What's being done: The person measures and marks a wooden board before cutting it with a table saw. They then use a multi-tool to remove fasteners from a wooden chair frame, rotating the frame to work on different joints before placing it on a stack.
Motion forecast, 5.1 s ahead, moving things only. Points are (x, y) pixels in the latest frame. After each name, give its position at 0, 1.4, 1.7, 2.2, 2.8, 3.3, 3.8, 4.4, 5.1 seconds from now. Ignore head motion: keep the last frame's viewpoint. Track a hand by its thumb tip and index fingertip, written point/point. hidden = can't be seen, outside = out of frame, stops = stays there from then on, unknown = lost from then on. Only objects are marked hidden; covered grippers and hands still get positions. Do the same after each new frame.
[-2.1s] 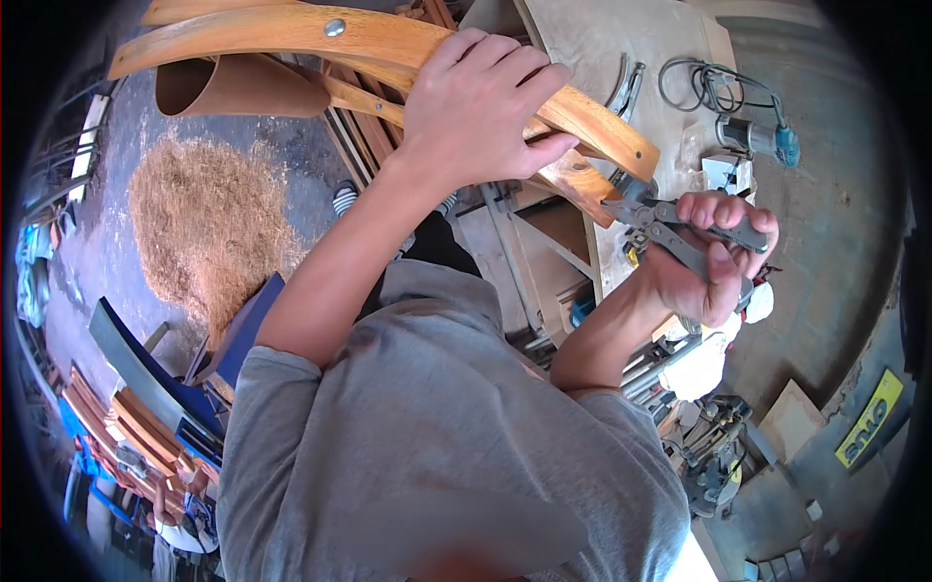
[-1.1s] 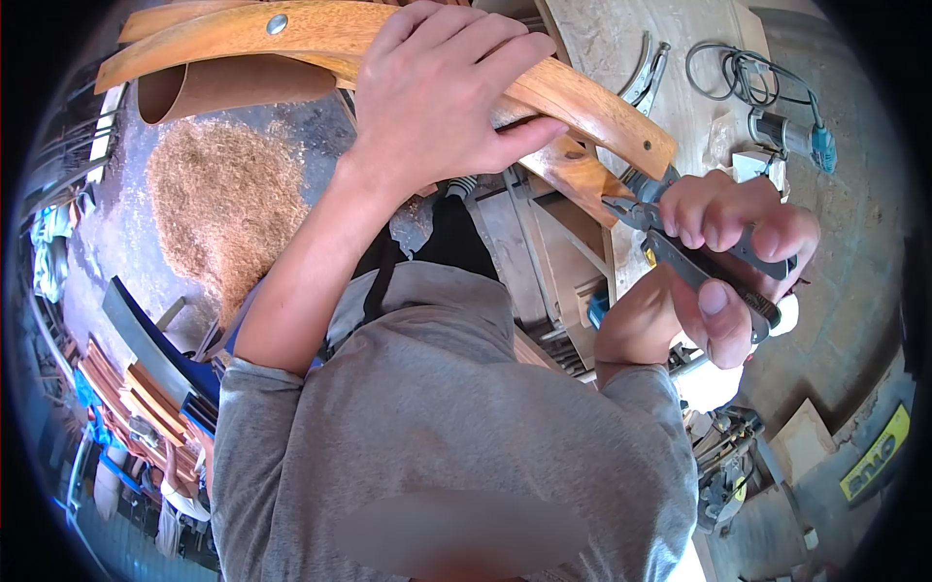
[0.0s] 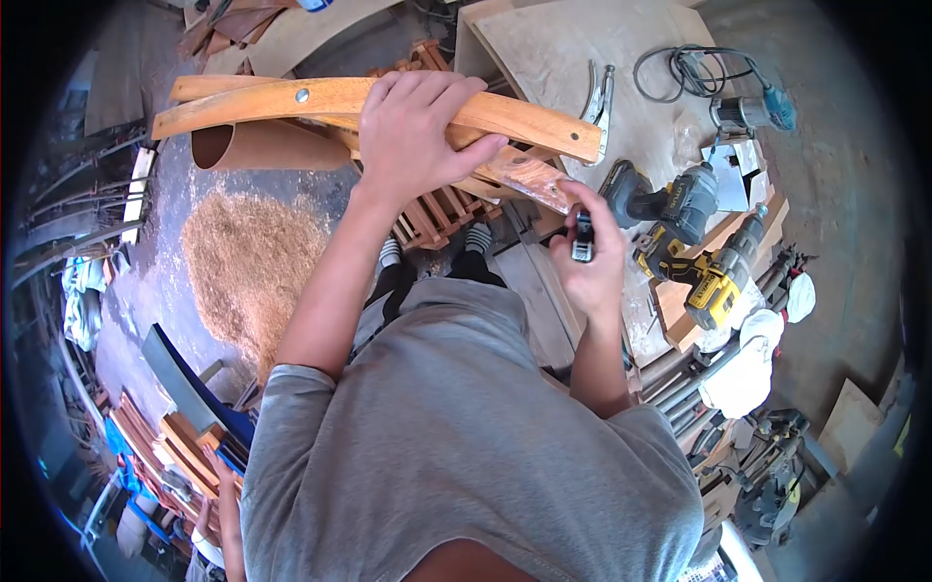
steel multi-tool pliers: (581, 233) (559, 245) (560, 243) (608, 277) (627, 213) (614, 210) (606, 210) (605, 194) (602, 194)
wooden folding chair frame with leather: (357, 134) (318, 144) stops
right hand: (564, 241)/(565, 189) (538, 263)/(560, 185) (539, 262)/(560, 183) (628, 285)/(675, 215) (648, 229)/(723, 168) (629, 220)/(693, 153) (627, 216)/(683, 148) (613, 195)/(674, 125) (609, 187)/(660, 131)

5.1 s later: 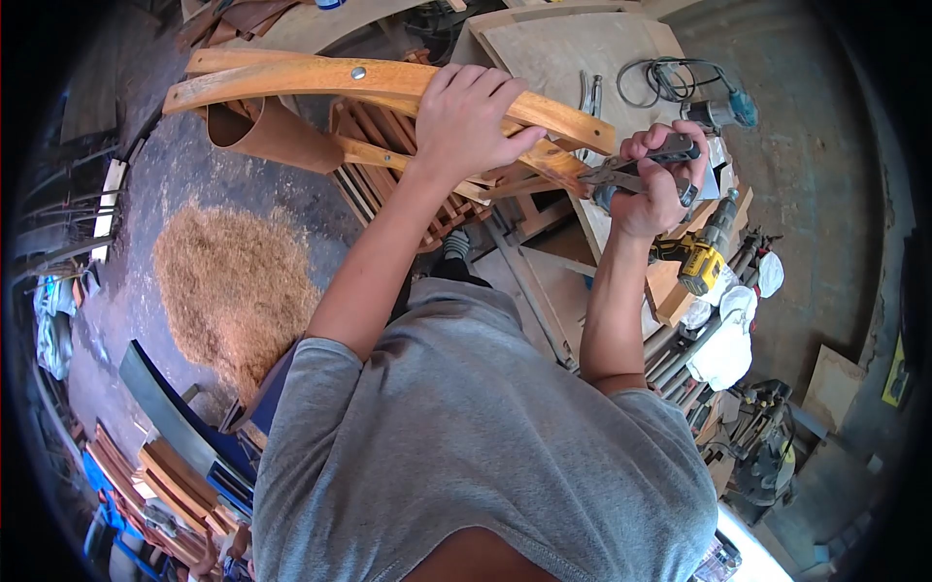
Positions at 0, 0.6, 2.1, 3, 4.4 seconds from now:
steel multi-tool pliers: (641, 167) (655, 173) (632, 151) (623, 147) (636, 148)
right hand: (646, 162)/(680, 123) (678, 182)/(707, 136) (638, 155)/(654, 80) (627, 150)/(642, 88) (653, 165)/(629, 103)

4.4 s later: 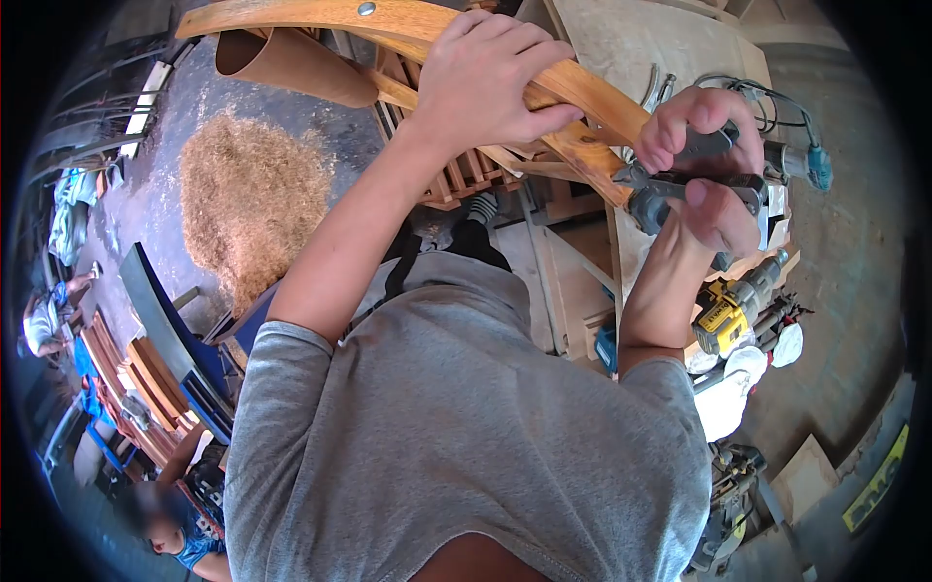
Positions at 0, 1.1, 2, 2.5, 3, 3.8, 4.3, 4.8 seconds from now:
steel multi-tool pliers: (687, 175) (765, 193) (697, 195) (685, 175) (680, 175) (671, 202) stops
wooden folding chair frame with leather: (393, 70) (416, 72) (403, 62) (396, 60) (390, 62) (325, 70) (390, 61) (399, 71)
left hand: (570, 106)/(564, 55) (571, 110)/(567, 58) (572, 101)/(563, 51) (567, 100)/(562, 50) (568, 109)/(560, 56) (551, 124)/(524, 70) (561, 109)/(557, 58) (563, 108)/(555, 63)
right hand: (703, 205)/(694, 110) (797, 234)/(818, 126) (724, 211)/(788, 156) (708, 180)/(769, 122) (707, 178)/(761, 122) (747, 205)/(761, 132) (726, 237)/(782, 151) (722, 229)/(783, 156)

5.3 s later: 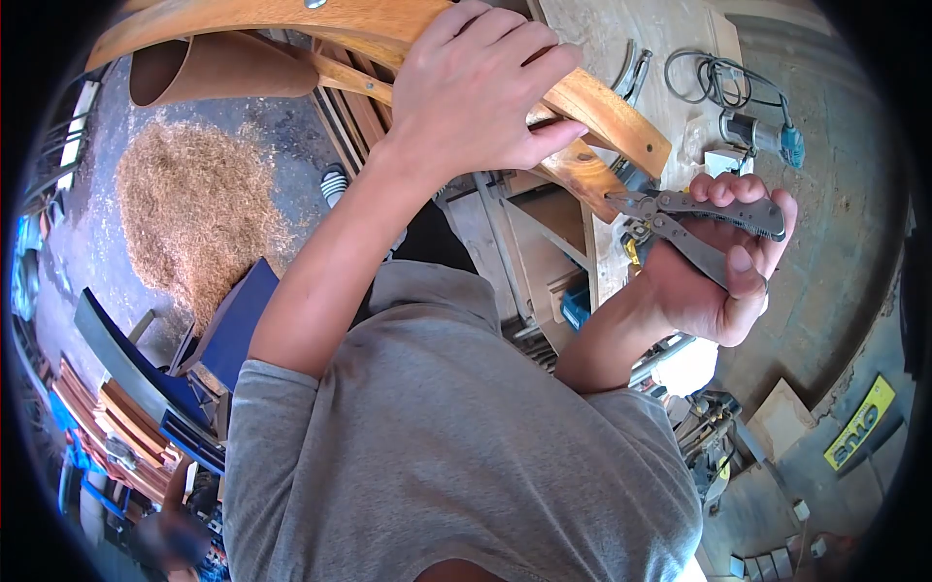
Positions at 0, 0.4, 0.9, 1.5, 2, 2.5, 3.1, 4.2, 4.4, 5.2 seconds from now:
steel multi-tool pliers: (692, 223) (697, 217) (699, 214) (702, 212) (709, 204) (752, 190) (604, 286) (519, 360) (518, 357) (616, 287)
wooden folding chair frame with leather: (370, 65) (382, 56) (388, 51) (394, 48) (401, 44) (409, 55) (325, 45) (346, 51) (357, 51) (349, 53)
left hand: (580, 109)/(567, 56) (590, 104)/(577, 53) (589, 97)/(580, 53) (592, 96)/(588, 51) (588, 98)/(592, 53) (577, 112)/(581, 53) (593, 106)/(586, 39) (597, 105)/(599, 46) stops
right hand: (740, 272)/(789, 194) (748, 269)/(791, 192) (749, 275)/(786, 196) (748, 278)/(781, 198) (759, 273)/(782, 194) (824, 249)/(835, 180) (652, 269)/(635, 227) (534, 397)/(513, 335) (526, 400)/(508, 341) (650, 303)/(604, 270)

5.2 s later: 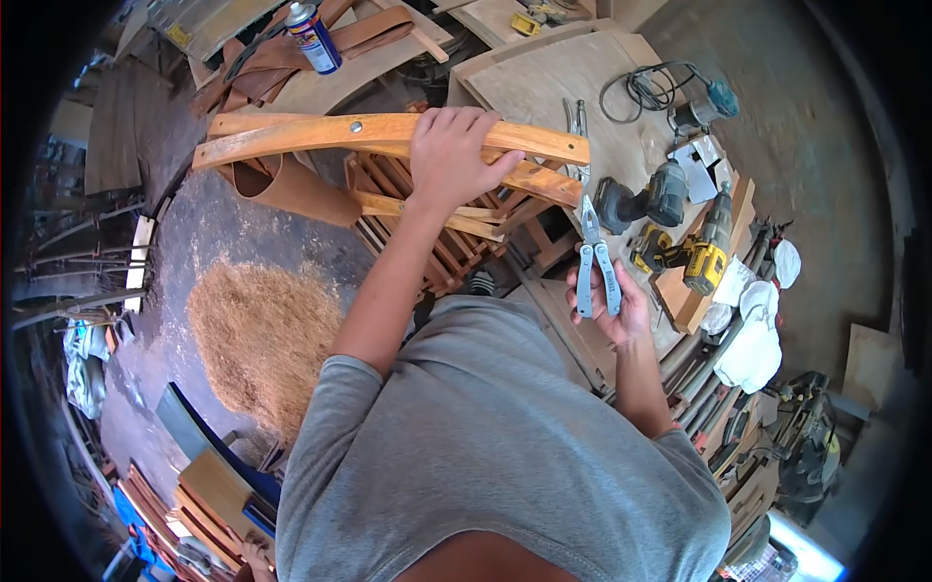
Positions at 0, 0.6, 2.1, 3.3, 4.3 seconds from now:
steel multi-tool pliers: (594, 262) (597, 237) (630, 328) hidden hidden
wooden folding chair frame with leather: (382, 167) (388, 166) (382, 169) (362, 170) (260, 224)
left hand: (516, 152)/(497, 119) (515, 153)/(492, 121) (526, 153)/(511, 119) (431, 157)/(410, 142) (102, 319)/(119, 210)
right hand: (624, 261)/(581, 254) (605, 256)/(608, 227) (623, 329)/(639, 323) (503, 188)/(502, 105) (437, 297)/(418, 218)

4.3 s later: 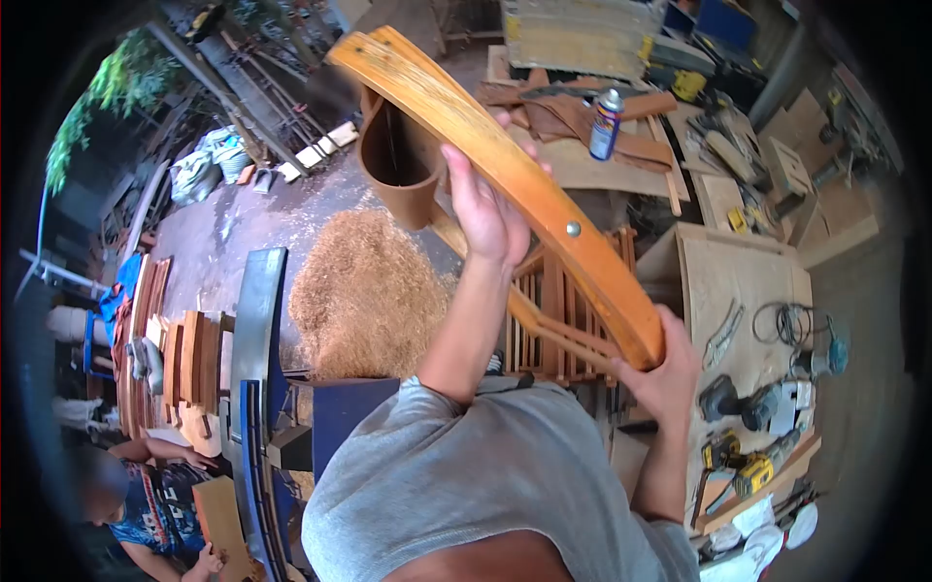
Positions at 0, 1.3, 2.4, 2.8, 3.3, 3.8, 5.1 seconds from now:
wooden folding chair frame with leather: (498, 221) (458, 240) (512, 321) (522, 316) stops
wooden folding chair frame with leather: (460, 144) (460, 144) (460, 144) (460, 144) (460, 144) (475, 130) (360, 195)
left hand: (428, 154)/(503, 121) (493, 351)/(492, 329) (401, 437)/(399, 440) (411, 362)/(408, 368) (436, 149)/(437, 158) (469, 123)/(460, 122) (289, 122)/(309, 126)
right hand: (624, 359)/(656, 306) (432, 214)/(429, 185) (521, 310)/(535, 295) (536, 348)/(537, 343) (521, 378)/(524, 379) (491, 362)/(491, 370) (406, 336)/(412, 302)

